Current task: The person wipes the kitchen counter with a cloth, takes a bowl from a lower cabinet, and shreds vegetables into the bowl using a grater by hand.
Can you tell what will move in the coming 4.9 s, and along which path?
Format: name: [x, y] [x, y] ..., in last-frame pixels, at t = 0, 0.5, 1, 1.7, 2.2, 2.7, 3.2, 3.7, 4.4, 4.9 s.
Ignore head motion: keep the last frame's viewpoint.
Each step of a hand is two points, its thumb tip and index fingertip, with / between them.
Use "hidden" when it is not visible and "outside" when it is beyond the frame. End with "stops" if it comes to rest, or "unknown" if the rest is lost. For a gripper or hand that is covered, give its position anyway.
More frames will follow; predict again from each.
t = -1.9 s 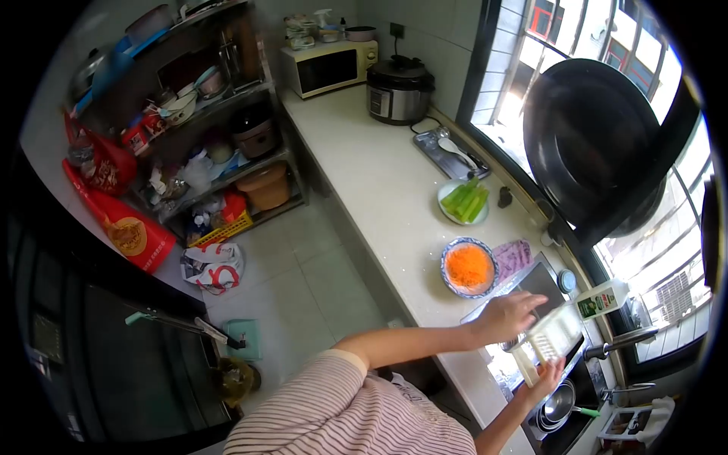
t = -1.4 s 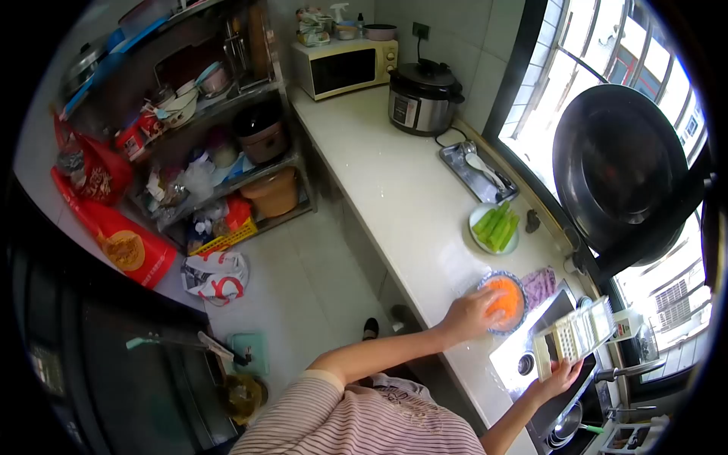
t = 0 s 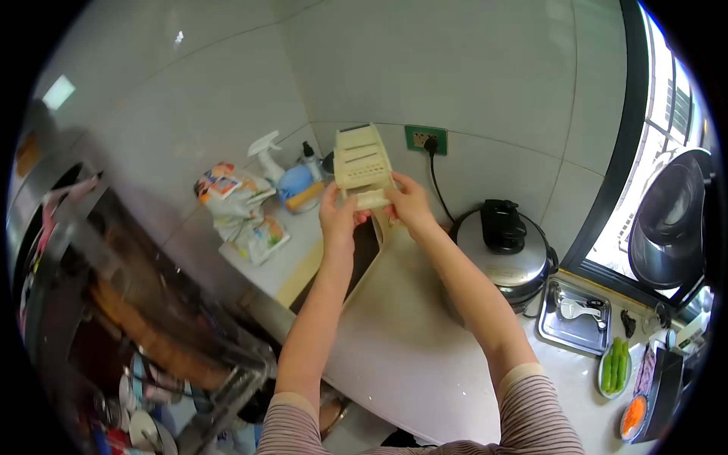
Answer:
cream plastic grater: [363, 166] [327, 154] [359, 183] [357, 171] stops
blue patterned bowl of shredded carrot: [634, 416] [634, 416] [634, 416] [634, 416] [636, 422] hidden hidden hidden [657, 377] [646, 370]
purple cloth: [645, 371] [645, 371] [645, 371] [645, 371] [640, 379] hidden [641, 423] [660, 375] [626, 419] hidden
left hand: [356, 195]/[345, 181] [332, 178]/[320, 169] [495, 347]/[488, 333] [629, 420]/[633, 408] [645, 372]/[647, 364] unknown
right hand: [387, 190]/[388, 176] [354, 185]/[360, 183] [464, 317]/[466, 305] unknown

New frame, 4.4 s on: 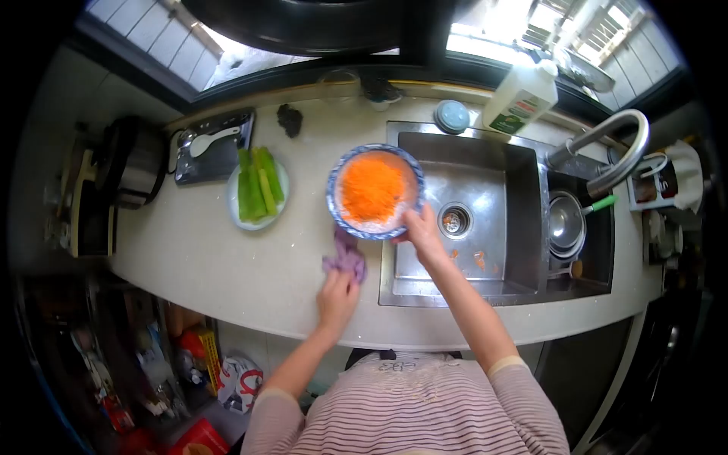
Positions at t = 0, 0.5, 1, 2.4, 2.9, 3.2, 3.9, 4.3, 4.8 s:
cream plastic grater: [64, 176] [64, 176] [64, 176] [64, 176] [64, 176] [64, 176] [64, 172] [51, 172] [130, 237]
blue patterned bowl of shredded carrot: [375, 190] [339, 164] stops
purple cloth: [345, 259] [456, 299] [388, 295] [336, 230] stops
plate of green vegetable stalks: [258, 189] [258, 189] [258, 189] [258, 189] [254, 200] [231, 236] [181, 246] stops
left hand: [352, 282]/[351, 273] [456, 323]/[461, 315] [390, 304]/[388, 299] [225, 310]/[225, 300] [158, 289]/[159, 282] [115, 257]/[115, 253] [62, 183]/[67, 178] [59, 178]/[59, 172] [121, 272]/[123, 262]
right hand: [405, 212]/[402, 199] [435, 210]/[426, 215] [459, 231]/[456, 237] [268, 231]/[283, 217] [275, 215]/[277, 211] [251, 250]/[251, 244] [190, 273]/[197, 265] [237, 329]/[248, 327] [319, 324]/[319, 311]

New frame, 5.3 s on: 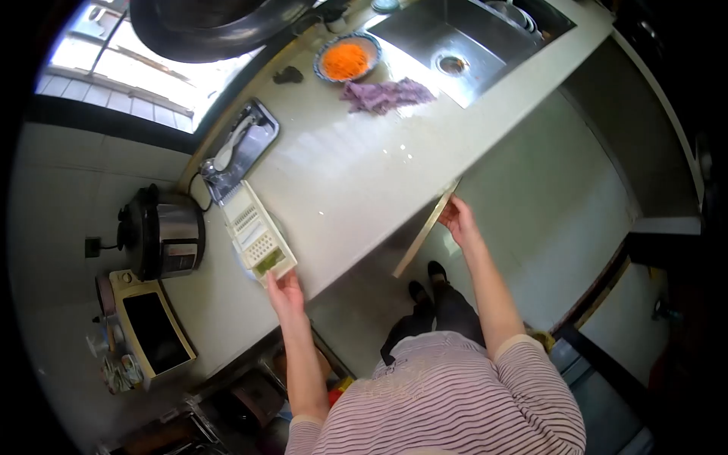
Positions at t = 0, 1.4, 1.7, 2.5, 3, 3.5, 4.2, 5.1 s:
cabinet door with metal edge: [425, 231] [506, 214] stops
white bowl with a pink flower in the center: hidden hidden hidden hidden hidden [438, 231] [450, 238] [434, 218]
left hand: [268, 271]/[271, 264] [360, 202]/[360, 202] [345, 201]/[346, 203] [354, 220]/[355, 219] [363, 220]/[365, 220] [366, 219]/[370, 217] [361, 210]/[365, 209] [350, 208]/[353, 207]
right hand: [453, 195]/[444, 199] [446, 237]/[443, 230] [438, 242]/[434, 236] [385, 212]/[387, 207] [394, 214]/[397, 212] [460, 230]/[464, 232] [475, 245]/[480, 233] [443, 231]/[448, 220]

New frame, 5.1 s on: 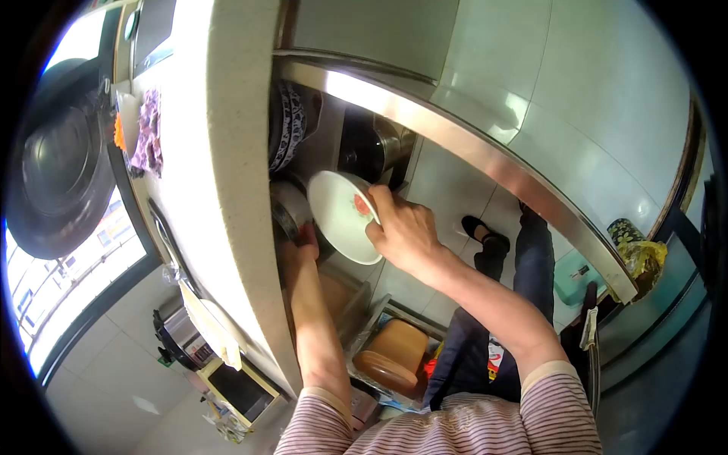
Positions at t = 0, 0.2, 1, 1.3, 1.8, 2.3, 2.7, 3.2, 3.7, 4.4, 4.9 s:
purple cloth: [148, 134] [148, 134] [148, 134] [148, 134] [148, 134] [148, 134] [148, 134] [148, 134] [159, 136] outside [158, 105]
cabinet door with metal edge: [483, 148] [483, 148] [483, 148] [483, 148] [483, 148] [483, 148] [483, 148] [344, 274] hidden hidden hidden
white bowl with a pink flower in the center: [345, 216] [314, 219] hidden hidden hidden hidden hidden hidden hidden hidden hidden
large white bowl with red flowers on the rim: hidden hidden hidden hidden hidden [340, 185] [381, 341] [213, 376] [194, 333] [165, 245] [165, 245]
left hand: [282, 231]/[288, 224] [279, 231]/[281, 225] [293, 238]/[295, 231] [299, 242]/[301, 235] [349, 259]/[347, 253] [325, 302]/[332, 284] [384, 371]/[384, 334] [252, 416]/[244, 381] [223, 370]/[222, 346] [184, 276]/[192, 263] [208, 340]/[192, 352]
right hand: [380, 222]/[378, 197] [338, 218]/[334, 195] [286, 176]/[289, 161] [292, 111]/[297, 98] [295, 112]/[300, 98] [363, 161]/[366, 153] [491, 376]/[529, 365] [366, 389]/[379, 352] [130, 185]/[118, 165] [97, 28]/[94, 46] [95, 200]/[95, 204]

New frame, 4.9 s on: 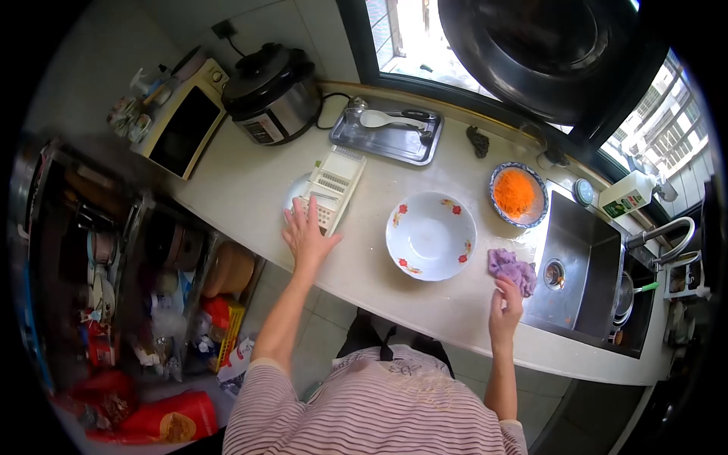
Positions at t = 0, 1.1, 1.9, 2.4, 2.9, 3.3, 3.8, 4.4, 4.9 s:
cream plastic grater: [331, 191] [421, 259] [429, 237] [420, 236] [427, 233] stops
peeled green vegetable stalk: hidden [328, 197] [328, 197] [334, 194] [408, 240] [418, 240] [411, 236] [425, 232] [425, 232]
left hand: [336, 234]/[311, 199] [384, 275]/[398, 282] [306, 205]/[298, 194] [322, 191]/[331, 187] [393, 225]/[407, 231] [403, 223]/[417, 230] [411, 234]/[415, 228] [458, 313]/[476, 302] [361, 451]/[364, 452]
right hand: [499, 291]/[499, 282] [421, 284]/[436, 268] [432, 258]/[436, 246] [382, 239]/[382, 226] [393, 238]/[407, 226] [419, 243]/[426, 235] [485, 255]/[496, 245] [476, 352]/[487, 349] outside

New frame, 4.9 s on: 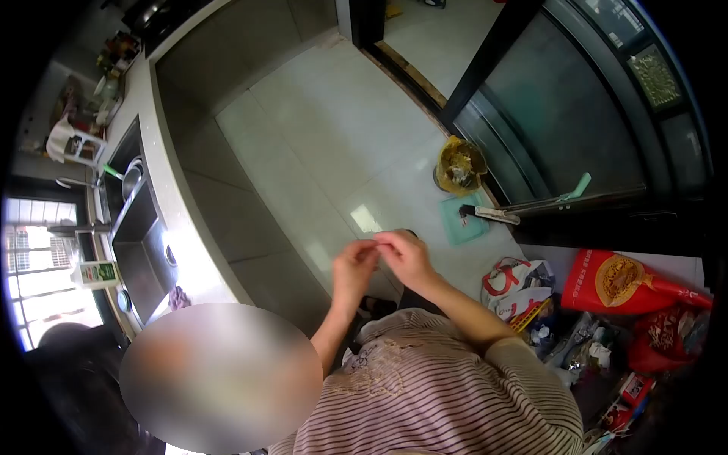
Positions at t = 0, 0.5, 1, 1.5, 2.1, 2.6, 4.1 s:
cream plastic grater: [224, 394] [224, 394] [224, 394] [224, 394] [225, 394] [228, 389] [221, 377]
left hand: [374, 250]/[374, 243] [463, 147]/[459, 141] [434, 130]/[430, 127] [270, 184]/[264, 183] [237, 409]/[238, 420] [236, 417]/[237, 425] [241, 401]/[237, 415]
right hand: [383, 245]/[380, 235] [485, 141]/[486, 133] [481, 143]/[482, 135] [355, 152]/[351, 147] [213, 266]/[211, 268] [211, 360]/[208, 364] [225, 399]/[216, 405]

